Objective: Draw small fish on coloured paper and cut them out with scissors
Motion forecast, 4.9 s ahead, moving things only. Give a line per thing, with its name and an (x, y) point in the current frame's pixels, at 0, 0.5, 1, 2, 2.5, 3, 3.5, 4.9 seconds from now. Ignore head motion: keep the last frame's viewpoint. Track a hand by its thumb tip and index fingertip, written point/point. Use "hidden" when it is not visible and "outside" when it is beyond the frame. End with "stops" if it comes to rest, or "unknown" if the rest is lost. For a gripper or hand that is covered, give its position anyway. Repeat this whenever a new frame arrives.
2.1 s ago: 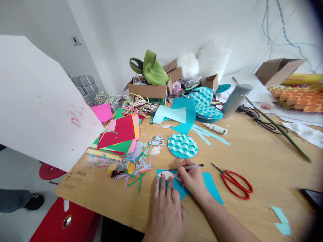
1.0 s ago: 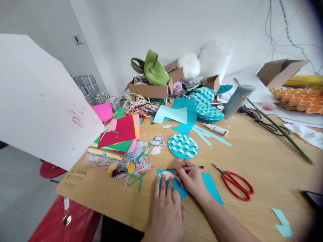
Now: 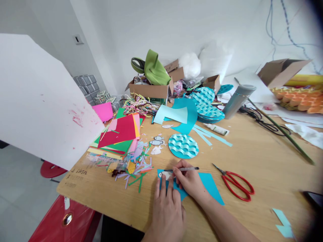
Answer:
grey pen: (182, 169) (184, 168) (187, 168) (188, 178) (184, 180) (184, 181) stops
left hand: (180, 202)/(177, 188) (179, 201)/(177, 188) (177, 201)/(176, 189) (160, 171)/(165, 173) stops
right hand: (171, 166)/(176, 172) (173, 165)/(177, 170) (176, 164)/(180, 168) (176, 174)/(180, 179) (172, 177)/(175, 183) (172, 178)/(175, 184) (173, 178)/(176, 185) (175, 179)/(177, 186)

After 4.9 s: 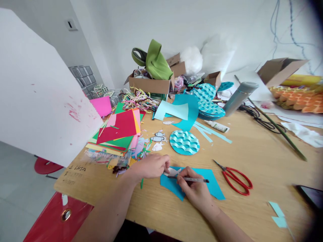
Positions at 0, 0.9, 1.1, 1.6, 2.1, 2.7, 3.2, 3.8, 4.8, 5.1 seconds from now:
grey pen: (188, 179) (190, 179) (190, 179) (191, 179) (192, 179) (194, 179) (196, 179) (190, 180) stops
right hand: (178, 176)/(180, 182) (178, 175)/(181, 182) (179, 175)/(182, 182) (179, 175)/(182, 182) (181, 175)/(184, 182) (182, 175)/(185, 182) (184, 174)/(187, 182) (179, 175)/(181, 182) stops

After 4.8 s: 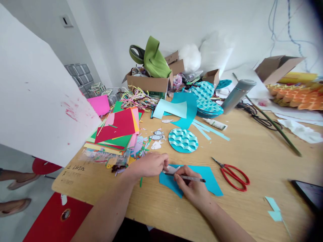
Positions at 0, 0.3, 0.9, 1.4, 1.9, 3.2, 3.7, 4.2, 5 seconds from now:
grey pen: (185, 177) (187, 177) (191, 177) (193, 176) (202, 171) (184, 169) (183, 168) (191, 167) (182, 111)
slim white paper fish template: (170, 170) (170, 170) (170, 170) (170, 170) (171, 170) (168, 167) (168, 167) (171, 165) (172, 121)
left hand: (161, 165)/(166, 167) (160, 165)/(167, 167) (161, 165)/(166, 168) (161, 165)/(166, 168) (162, 165)/(168, 167) (152, 183)/(162, 183) (152, 182)/(164, 181) (152, 183)/(164, 180) (154, 181)/(164, 179)
right hand: (175, 174)/(176, 180) (176, 173)/(179, 180) (180, 173)/(184, 180) (181, 172)/(184, 179) (192, 165)/(187, 158) (179, 170)/(174, 166) (180, 169)/(173, 164) (182, 168)/(179, 161) (172, 114)/(171, 112)

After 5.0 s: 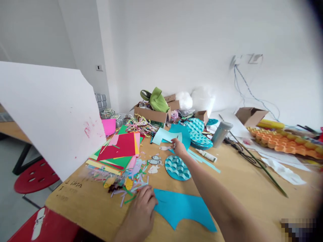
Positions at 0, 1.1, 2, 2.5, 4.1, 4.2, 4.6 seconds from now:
grey pen: (177, 139) (213, 220) (217, 215) (217, 215) hidden (222, 216) (222, 219)
left hand: (148, 205)/(158, 204) (145, 202)/(153, 204) (122, 207)/(128, 197) (120, 208)/(127, 201) (151, 159)/(152, 156) (151, 162)/(152, 157) (153, 164)/(154, 154)
right hand: (169, 141)/(168, 139) (200, 215)/(197, 205) (206, 209)/(205, 203) (206, 209)/(205, 205) unknown

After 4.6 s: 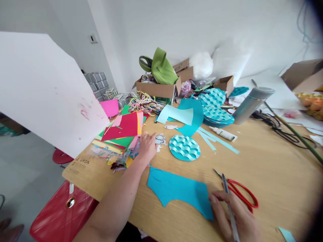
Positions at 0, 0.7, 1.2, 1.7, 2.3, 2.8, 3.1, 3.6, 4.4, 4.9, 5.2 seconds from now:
grey pen: (230, 207) (231, 206) (231, 207) (233, 210) (231, 208) (231, 208) (233, 209) (216, 173) (198, 186) (202, 189) (198, 191)
wide white paper fish template: (158, 149) (158, 149) (156, 148) (156, 148) (156, 147) (156, 146) (154, 141) (184, 171) (182, 189) (183, 189) (187, 192)
left hand: (156, 144)/(157, 134) (153, 141)/(155, 141) (156, 149)/(154, 147) (155, 149)/(153, 146) (155, 149)/(152, 146) (151, 147)/(153, 144) (150, 141)/(151, 140) (183, 168)/(183, 167) (177, 176)/(183, 177) (175, 175)/(180, 177) (171, 176)/(178, 179)
right hand: (211, 201)/(212, 198) (212, 201)/(212, 199) (212, 200)/(214, 199) (213, 200)/(214, 199) (212, 200)/(214, 200) (211, 198)/(214, 199) (215, 197)/(215, 198) (198, 171)/(197, 165) (189, 183)/(183, 179) (192, 188)/(183, 181) (195, 194)/(184, 188)

